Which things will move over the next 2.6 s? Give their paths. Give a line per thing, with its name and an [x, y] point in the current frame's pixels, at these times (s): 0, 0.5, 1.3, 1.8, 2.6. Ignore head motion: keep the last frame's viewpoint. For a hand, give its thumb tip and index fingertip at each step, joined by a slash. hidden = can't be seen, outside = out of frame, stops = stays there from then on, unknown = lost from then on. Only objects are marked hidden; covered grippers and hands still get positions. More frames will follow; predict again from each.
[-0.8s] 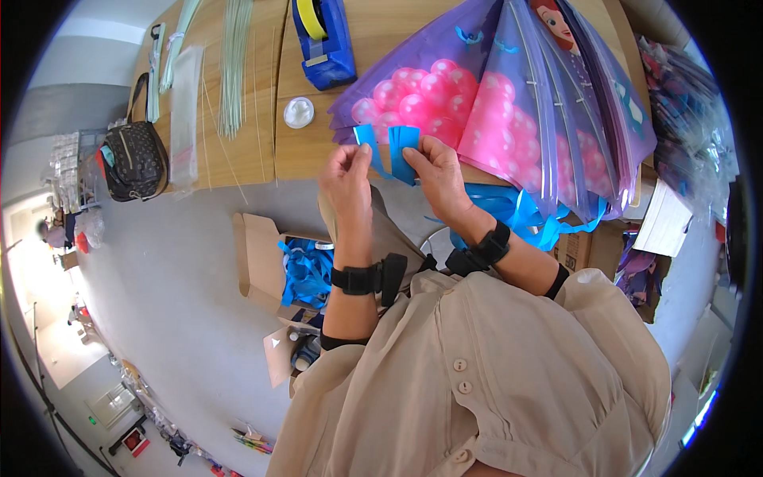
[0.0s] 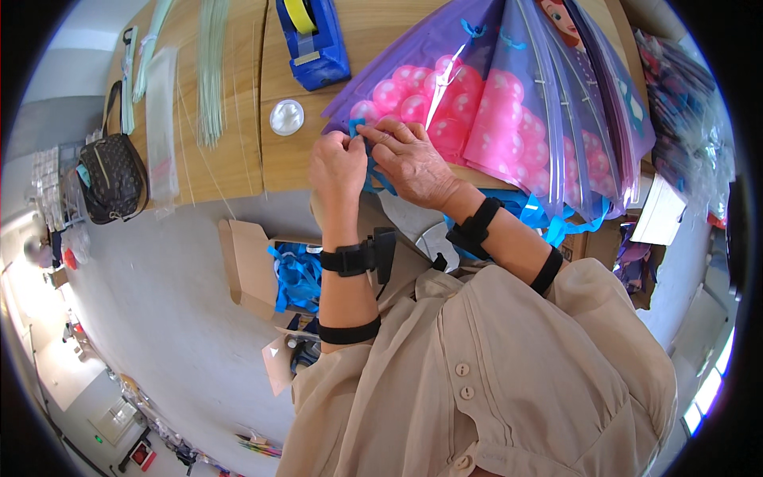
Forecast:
blue ribbon strip: [371, 167] [364, 166] [360, 159] stops
piece of clear tape: hidden hidden hidden [305, 61] [307, 78]
left hand: [358, 135]/[347, 146] [350, 122]/[339, 136] [294, 90]/[293, 95] [298, 48]/[293, 54] [306, 72]/[302, 80]

